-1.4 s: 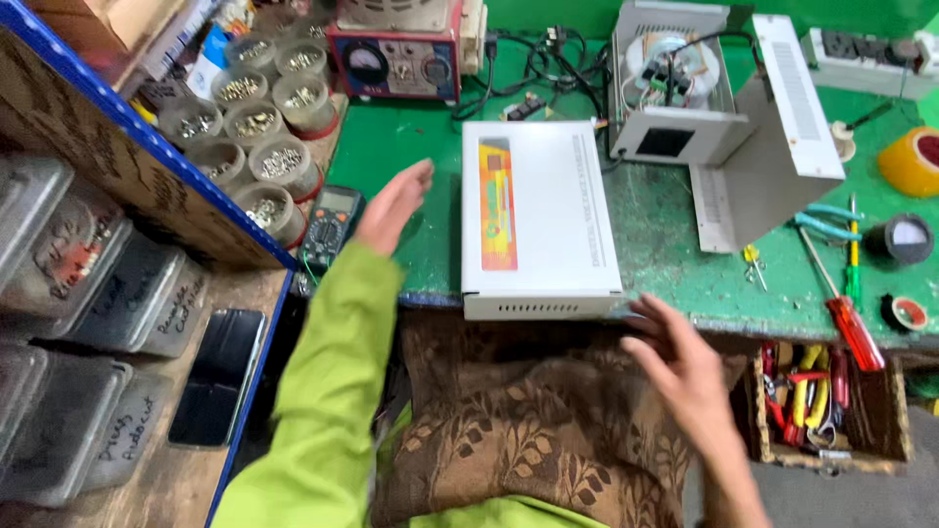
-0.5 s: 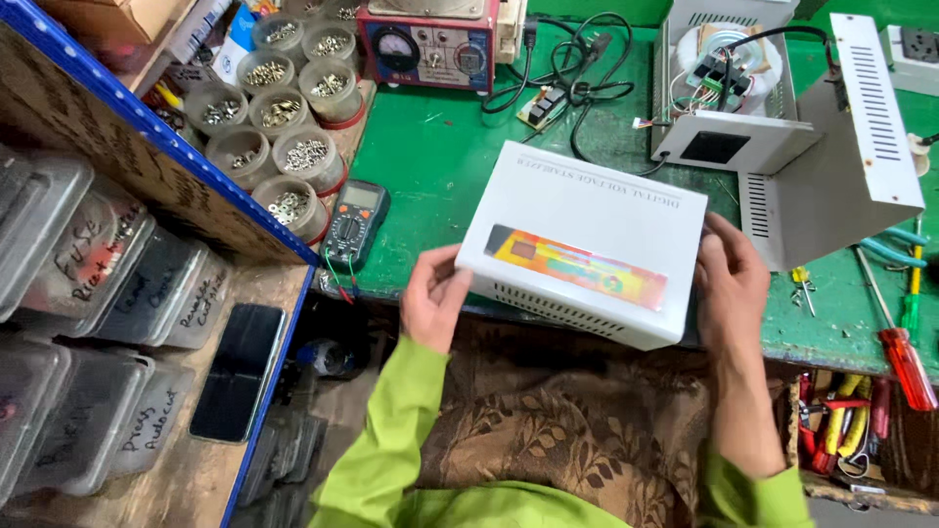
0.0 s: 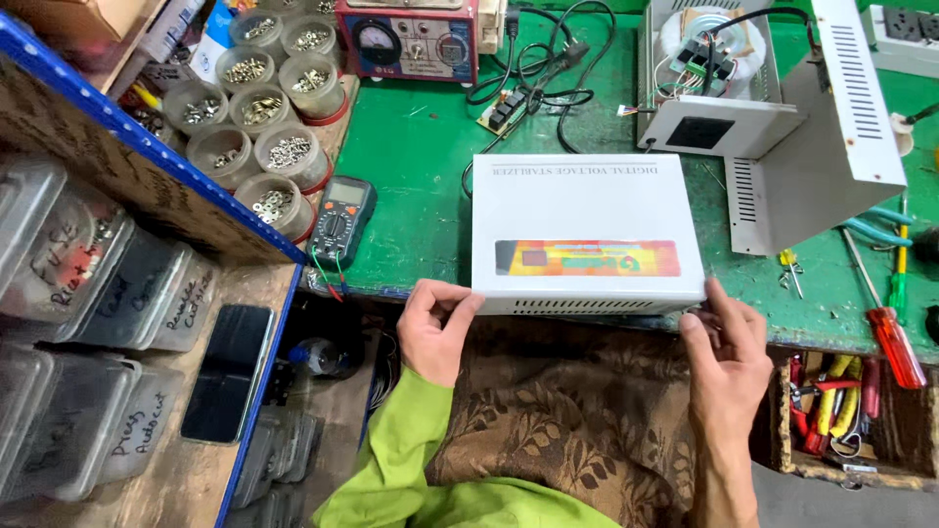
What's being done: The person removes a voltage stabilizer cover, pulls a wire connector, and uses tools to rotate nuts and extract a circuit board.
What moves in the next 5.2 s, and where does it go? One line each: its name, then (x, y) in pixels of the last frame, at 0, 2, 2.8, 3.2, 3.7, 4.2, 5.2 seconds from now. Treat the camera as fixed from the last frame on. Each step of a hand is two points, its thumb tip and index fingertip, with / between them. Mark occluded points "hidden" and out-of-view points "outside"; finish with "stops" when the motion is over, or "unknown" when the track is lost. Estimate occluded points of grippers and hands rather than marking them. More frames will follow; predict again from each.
white vented stabilizer cover: (584, 232) (546, 71) (483, 94) (476, 119) (475, 161) (471, 154) (465, 126)
stabilizer base with transformer: (584, 305) (589, 246) (580, 246) (604, 245) (617, 243) (615, 234) (615, 234)
small green circuit board: hidden hidden (431, 66) (425, 106) (424, 164) (425, 164) hidden
left hand: (475, 296)/(466, 301) (453, 34)/(451, 15) (394, 58)/(396, 51) (391, 102)/(391, 89) (389, 169)/(389, 148) (391, 171)/(393, 147) (395, 174)/(405, 149)
right hand: (688, 319)/(718, 283) outside (533, 319)/(542, 310) (607, 340)/(596, 319) (667, 322)/(663, 298) (443, 256)/(462, 214) (431, 178)/(432, 178)

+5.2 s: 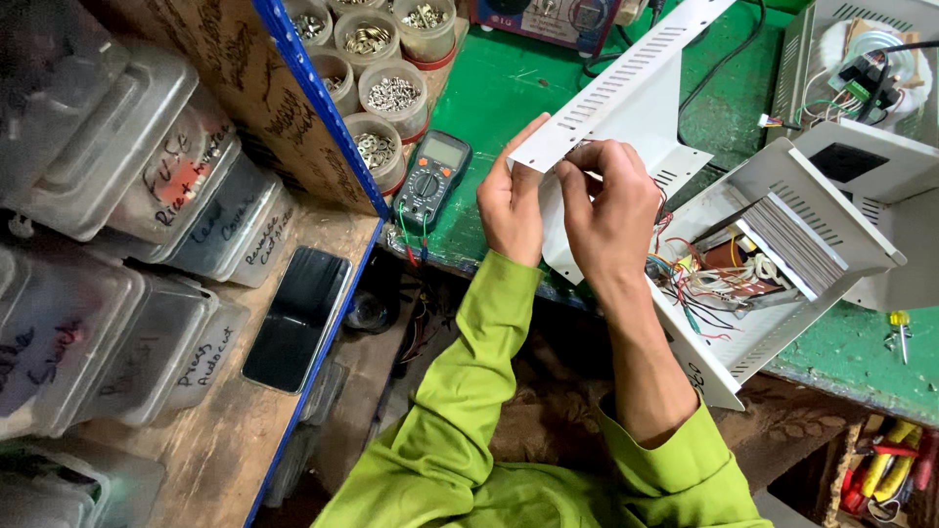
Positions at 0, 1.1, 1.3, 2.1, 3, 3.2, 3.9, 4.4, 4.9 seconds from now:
white vented stabilizer cover: (631, 114) (630, 123) (602, 155) (602, 162) (610, 163) (605, 165) (597, 177) (602, 163) (604, 159)
black sleeved connector cable: hidden (579, 160) (644, 235) (705, 315) (698, 324) (706, 321) hidden hidden hidden
red and black twisted wire: (626, 174) (626, 174) (626, 174) (626, 174) (626, 174) (626, 174) (591, 145) (648, 186) (712, 232)
small green circuit board: hidden (566, 145) (559, 143) (556, 141) (553, 145) (548, 145) (565, 152) (566, 146) (546, 138)
left hand: (530, 151)/(545, 124) (553, 145)/(549, 104) (542, 149)/(536, 108) (531, 137)/(530, 105) (527, 142)/(527, 109) (526, 144)/(526, 110) (547, 143)/(549, 108) (550, 136)/(552, 103) (519, 129)/(527, 104)
right hand: (568, 164)/(571, 164) (582, 160)/(585, 161) (658, 172)/(670, 168) (702, 359)/(692, 349) (720, 376)/(716, 364) (751, 364)/(744, 352) (593, 139)/(594, 131) (592, 133)/(585, 130) (703, 187)/(710, 180)

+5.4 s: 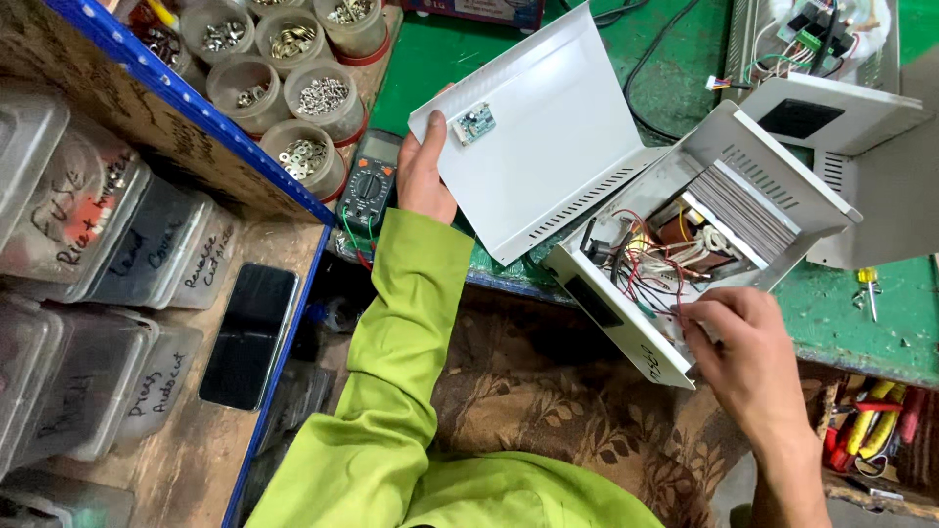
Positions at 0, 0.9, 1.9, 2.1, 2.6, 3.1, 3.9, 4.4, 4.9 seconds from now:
white vented stabilizer cover: (536, 139) (539, 147) (533, 111) (544, 103) (532, 116) (532, 125) (527, 131) (539, 145) (550, 146)
teal-handled needle-nose pliers: outside outside outside outside outside outside outside (904, 212) (789, 183)
red and black twisted wire: (653, 286) (626, 277) hidden hidden hidden hidden hidden hidden hidden
small green circuit board: (472, 123) (484, 134) (475, 132) (478, 130) (476, 133) (488, 129) (482, 137) (490, 143) (499, 117)
left hand: (434, 115)/(442, 100) (452, 128)/(454, 114) (466, 107)/(453, 98) (469, 105)/(455, 98) (473, 122)/(461, 115) (472, 124)/(462, 110) (458, 130)/(458, 114) (479, 125)/(476, 133) (496, 155)/(485, 138)
right hand: (678, 327)/(674, 311) (590, 205)/(593, 197) (473, 150)/(490, 146) (476, 147)/(489, 145) (529, 193)/(537, 164) outside outside unknown

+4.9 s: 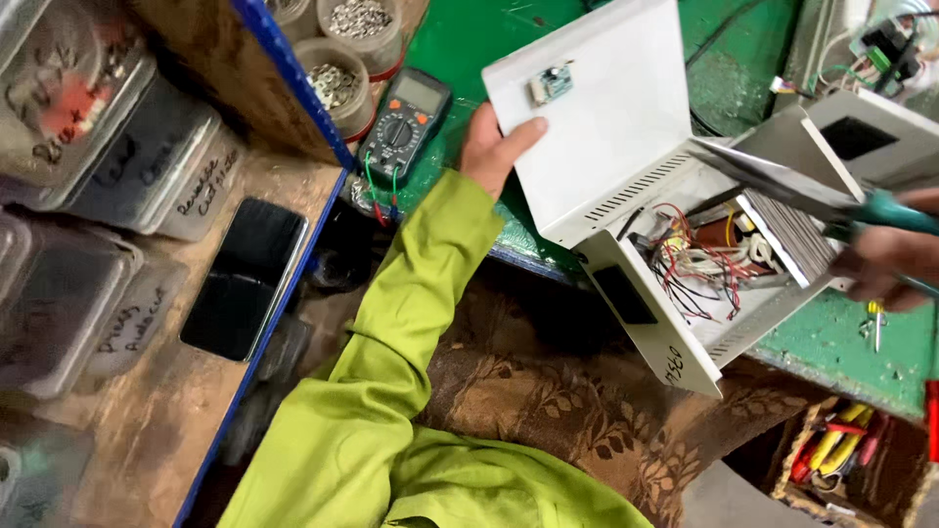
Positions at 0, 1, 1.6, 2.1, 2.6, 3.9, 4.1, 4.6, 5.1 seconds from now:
white vented stabilizer cover: (599, 125) (605, 116) (603, 121) (606, 120) (610, 118) (606, 108) (607, 110) (607, 108) (589, 100)
teal-handled needle-nose pliers: (844, 205) (618, 114) (598, 122) (640, 111) (685, 90) (703, 45) (706, 38) (747, 19) outside
small green circuit board: (550, 84) (563, 87) (566, 86) (566, 88) (567, 83) (554, 86) (554, 88) (553, 91) (528, 87)
left hand: (541, 124)/(528, 104) (552, 118)/(549, 98) (555, 116)/(553, 88) (556, 121)/(553, 101) (553, 115)/(551, 114) (546, 115)/(544, 100) (546, 115)/(544, 94) (546, 118)/(546, 95) (530, 124)/(514, 91)
right hand: (860, 234)/(844, 241) (637, 147)/(738, 163) (624, 156)/(704, 171) (684, 147)/(710, 119) (703, 101)/(696, 147) (698, 66)/(718, 115) (695, 67)/(735, 116) (799, 68)/(808, 63) outside

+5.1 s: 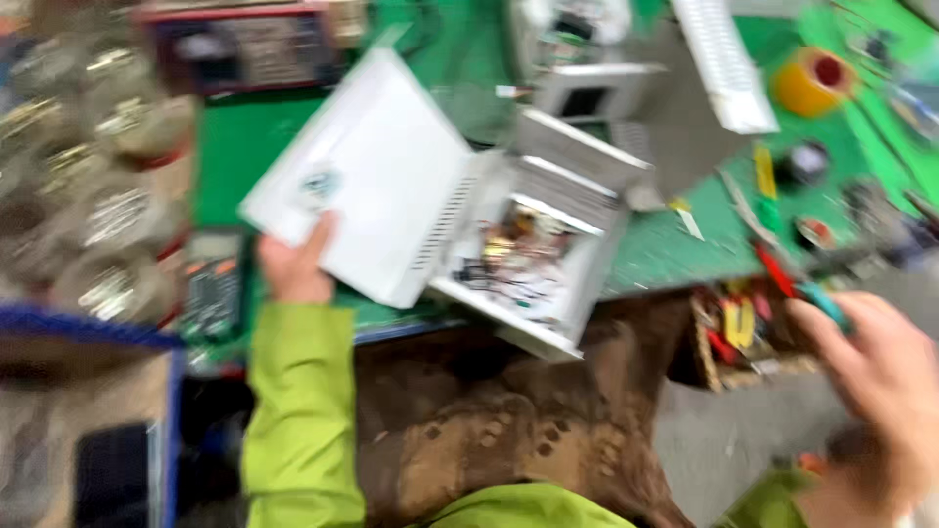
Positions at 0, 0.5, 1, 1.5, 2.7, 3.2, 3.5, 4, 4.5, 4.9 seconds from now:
white vented stabilizer cover: (367, 176) (375, 171) (368, 171) (387, 189) (386, 185) (378, 187) (376, 169) stops
teal-handled needle-nose pliers: (804, 286) (753, 243) (724, 200) hidden (722, 232) stops
small yellow screwdriver: (684, 214) (684, 214) (684, 214) (687, 215) hidden (362, 195) (343, 221) (347, 215) stops
left hand: (332, 218)/(306, 196) (340, 213)/(302, 176) (332, 216)/(295, 189) (336, 222)/(315, 198) (326, 221)/(234, 191) (344, 221)/(309, 198) stops
right hand: (795, 311)/(804, 318) (742, 259)/(756, 281) (703, 218)/(723, 203) (680, 204)/(689, 212) unknown

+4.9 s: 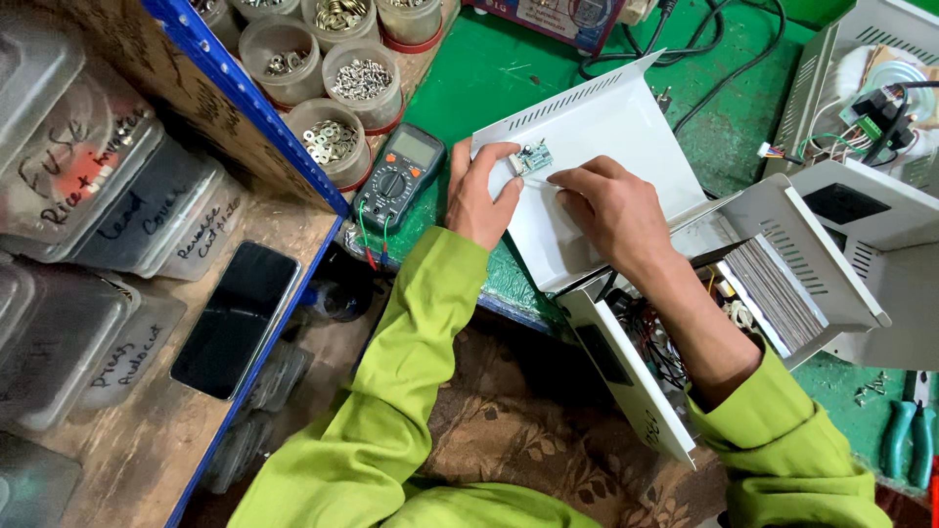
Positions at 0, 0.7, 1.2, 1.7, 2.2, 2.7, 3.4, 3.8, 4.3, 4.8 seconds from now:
small yellow screwdriver: (546, 180) (543, 179) (546, 178) (549, 177) (546, 178) (543, 178) (546, 177) (549, 179) (567, 171) (532, 160)
right hand: (568, 193)/(556, 178) (565, 193)/(554, 178) (566, 196)/(553, 181) (571, 190)/(562, 179) (569, 196)/(558, 182) (566, 194)/(556, 177) (567, 192)/(558, 175) (568, 195)/(561, 177) (571, 187)/(571, 174) (526, 179)/(545, 165)

